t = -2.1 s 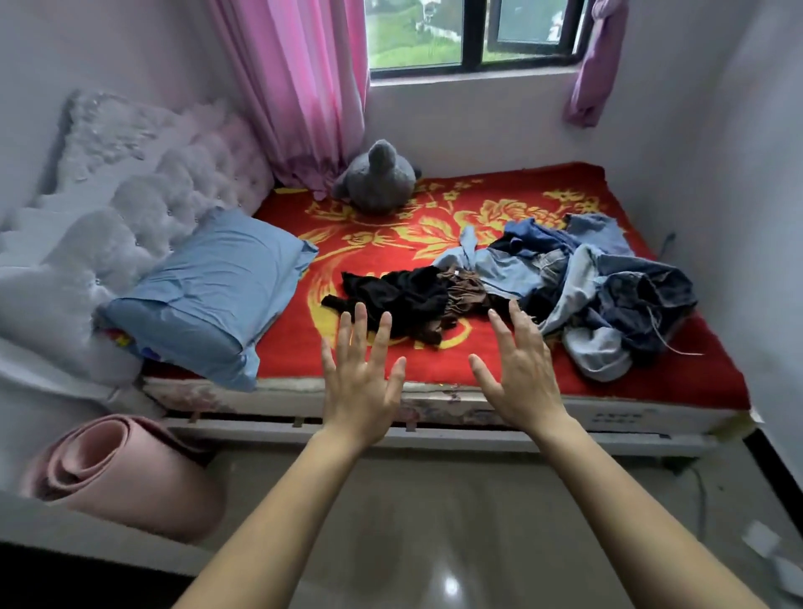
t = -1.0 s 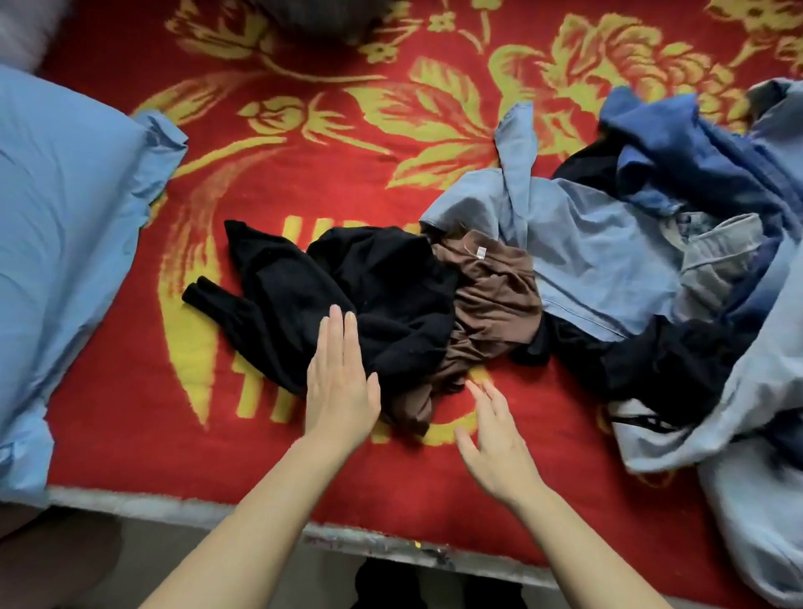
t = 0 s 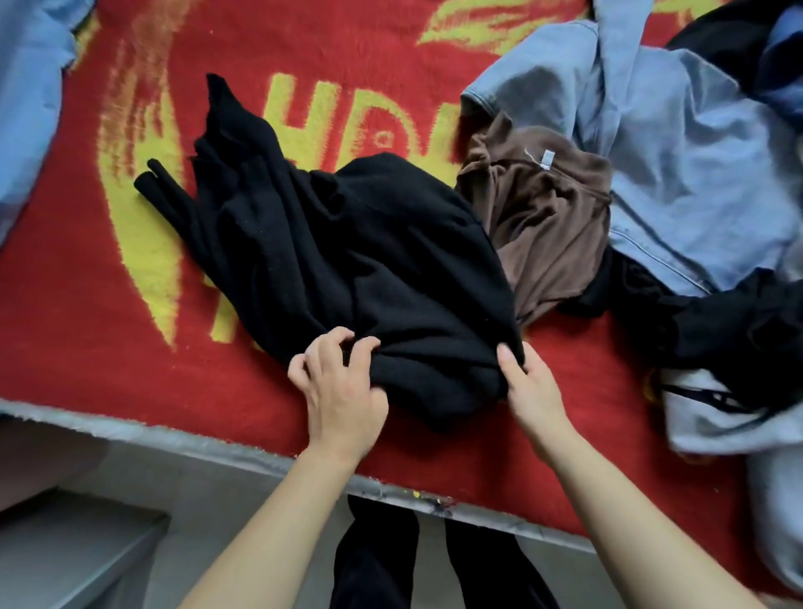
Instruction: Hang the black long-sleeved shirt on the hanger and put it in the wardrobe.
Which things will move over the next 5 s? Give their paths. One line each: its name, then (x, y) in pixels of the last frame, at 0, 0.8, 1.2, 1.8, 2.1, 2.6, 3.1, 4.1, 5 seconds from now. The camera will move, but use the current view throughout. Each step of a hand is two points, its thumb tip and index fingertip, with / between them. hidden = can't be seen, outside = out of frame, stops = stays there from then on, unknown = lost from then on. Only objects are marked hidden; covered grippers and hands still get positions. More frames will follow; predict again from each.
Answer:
black long-sleeved shirt: (364, 270) (273, 250) hidden hidden hidden hidden hidden hidden hidden
left hand: (366, 389)/(372, 346) outside unknown

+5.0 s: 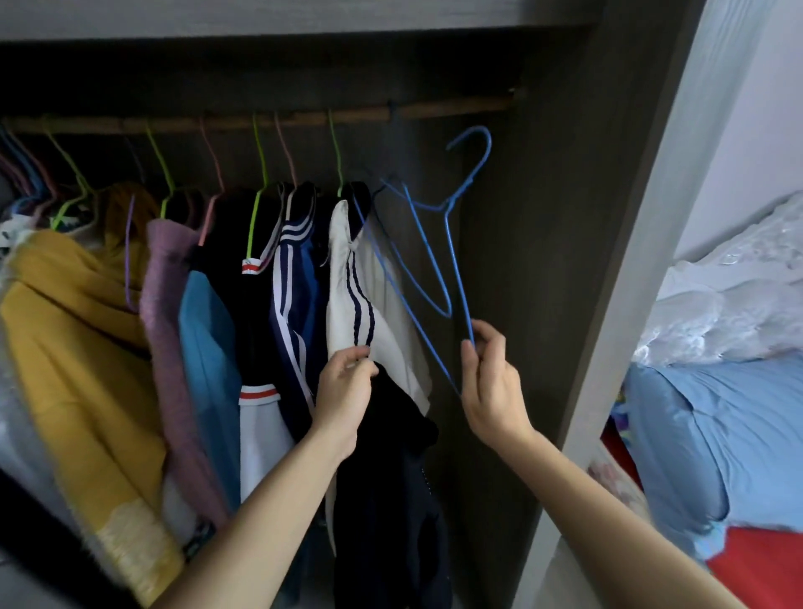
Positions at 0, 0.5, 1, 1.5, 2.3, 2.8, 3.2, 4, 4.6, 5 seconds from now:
black long-sleeved shirt: (389, 496) (436, 512) (429, 597) outside outside outside outside outside outside outside
blue wire hanger: (433, 276) (467, 366) (534, 451) outside outside outside outside outside outside outside
left hand: (372, 367)/(375, 350) (420, 382)/(423, 380) (483, 481)/(489, 477) (486, 484)/(478, 467) (661, 555)/(662, 535) outside outside outside outside/(788, 442) outside
right hand: (466, 344)/(468, 326) (541, 459)/(533, 434) (559, 497)/(568, 473) outside outside outside outside outside outside outside

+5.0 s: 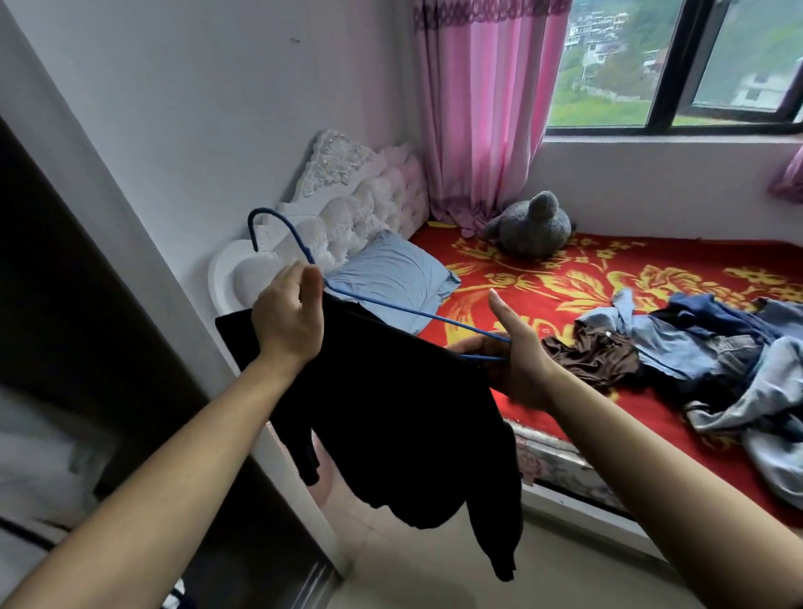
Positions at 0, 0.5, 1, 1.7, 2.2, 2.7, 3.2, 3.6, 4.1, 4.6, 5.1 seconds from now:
black long-sleeved shirt: (395, 414) (381, 412) (370, 394) (436, 416) (469, 417) (424, 398) (417, 396) (414, 408) (396, 426) (378, 411) (361, 396)
blue wire hanger: (345, 305) (346, 279) (331, 294) (409, 308) (441, 297) (449, 306) (402, 276) (374, 299) (396, 293) (367, 301) (357, 278)
left hand: (314, 265)/(320, 294) (311, 259)/(312, 289) (301, 265)/(290, 298) (426, 284)/(379, 316) (442, 310)/(437, 299) (405, 277)/(406, 275) (349, 292)/(354, 294) (350, 218)/(368, 239) (386, 208)/(395, 246) (347, 230)/(359, 260) (346, 189)/(358, 227)
right hand: (485, 291)/(441, 355) (454, 361)/(441, 354) (470, 347)/(460, 335) (521, 336)/(503, 325) (487, 309)/(483, 307) (480, 324)/(482, 330) (455, 291)/(450, 288) (434, 307)/(430, 304) (414, 309)/(426, 351) (380, 364)/(389, 394) (380, 276)/(374, 280)

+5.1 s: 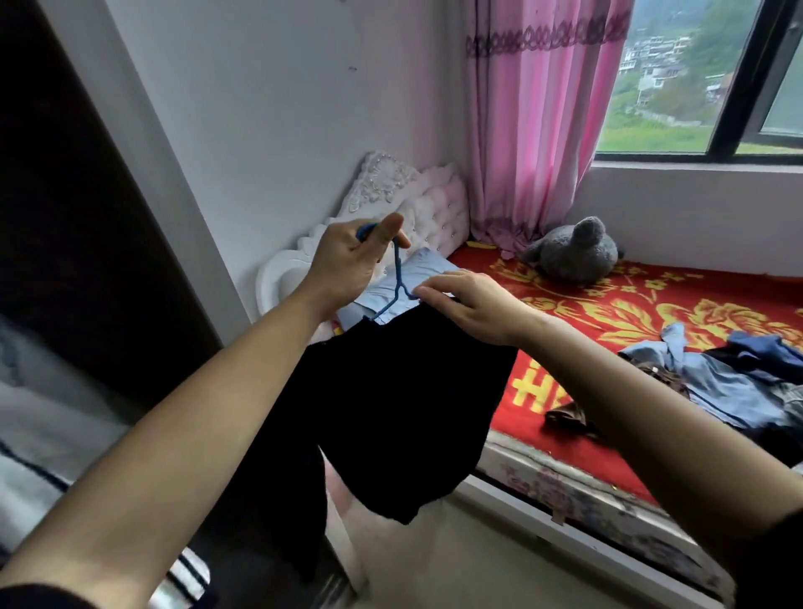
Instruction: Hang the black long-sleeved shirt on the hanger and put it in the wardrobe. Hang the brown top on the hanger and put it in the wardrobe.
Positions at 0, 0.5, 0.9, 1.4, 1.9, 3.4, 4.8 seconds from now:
black long-sleeved shirt: (395, 408) (398, 424) (332, 427) (323, 393) (268, 397) (54, 320) hidden
blue wire hanger: (400, 294) (355, 262) (291, 274) (238, 249) (170, 237) outside hidden
left hand: (397, 211)/(405, 246) (304, 312)/(309, 302) (188, 333)/(194, 338) (160, 354)/(164, 357) (107, 301)/(116, 296) outside (655, 354)/(636, 319)
right hand: (421, 294)/(415, 297) (375, 258)/(377, 272) (314, 272)/(319, 280) (264, 242)/(269, 245) (167, 252)/(147, 256) outside (744, 385)/(769, 348)

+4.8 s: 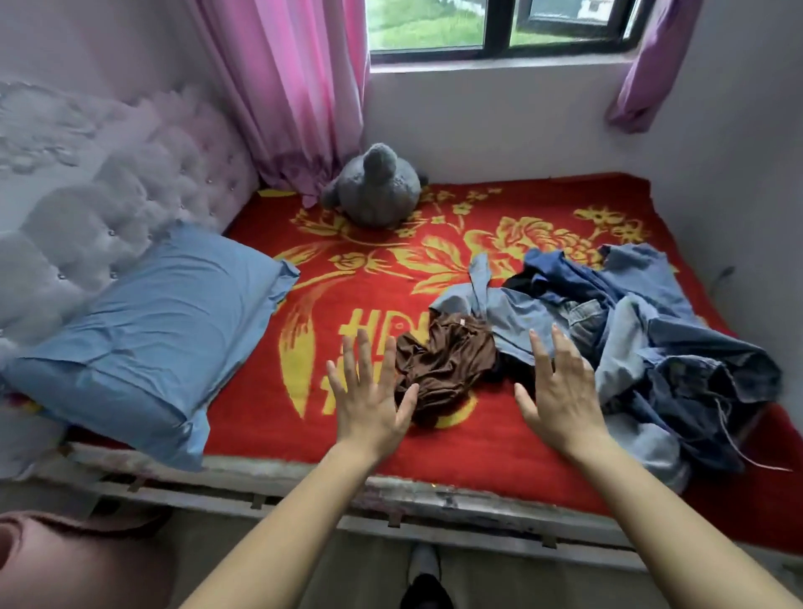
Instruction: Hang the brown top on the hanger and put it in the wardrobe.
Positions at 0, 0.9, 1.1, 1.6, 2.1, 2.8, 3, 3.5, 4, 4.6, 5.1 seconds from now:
brown top: (445, 358) (445, 358) (441, 363) (448, 387) (460, 413) (467, 359) (455, 303) (396, 483) hidden hidden hidden
left hand: (412, 387)/(384, 338) (442, 421)/(430, 401) (443, 427)/(431, 414) (447, 430)/(435, 436) (479, 386)/(482, 360) (429, 315)/(427, 315) (388, 266)/(385, 262) (176, 558)/(213, 517) unknown
right hand: (516, 394)/(535, 338) (481, 394)/(470, 370) (476, 398)/(472, 394) (490, 399)/(499, 397) (500, 433)/(504, 433) (501, 321)/(501, 325) (461, 256)/(461, 252) (334, 410)/(336, 433) unknown

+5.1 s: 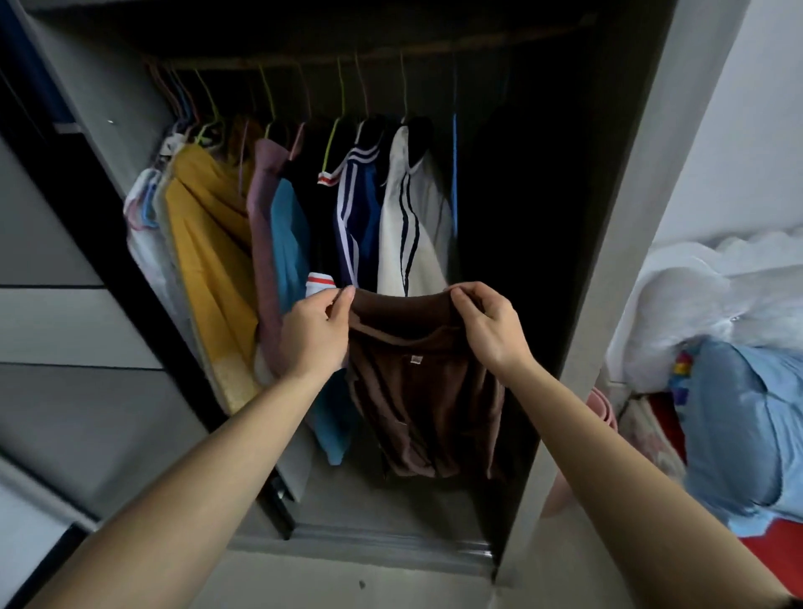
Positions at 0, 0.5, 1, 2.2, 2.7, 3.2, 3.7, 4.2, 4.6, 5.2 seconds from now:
brown top: (420, 389) (388, 354) (346, 325) (444, 470) (378, 535) (342, 585) outside outside outside outside
blue wire hanger: (454, 173) (454, 173) (434, 157) (520, 339) (474, 498) (484, 560) outside outside outside outside
left hand: (345, 286)/(348, 303) (378, 216)/(383, 237) (369, 224)/(378, 234) (481, 343)/(469, 357) (453, 386)/(453, 370) (355, 479)/(365, 455) (441, 517)/(450, 522) (464, 525)/(456, 531) (437, 491)/(433, 496) (522, 533)/(523, 534)
right hand: (457, 288)/(445, 292) (464, 211)/(472, 219) (441, 149)/(444, 153) (597, 324)/(554, 319) (428, 468)/(468, 481) (477, 519)/(467, 545) outside outside outside outside

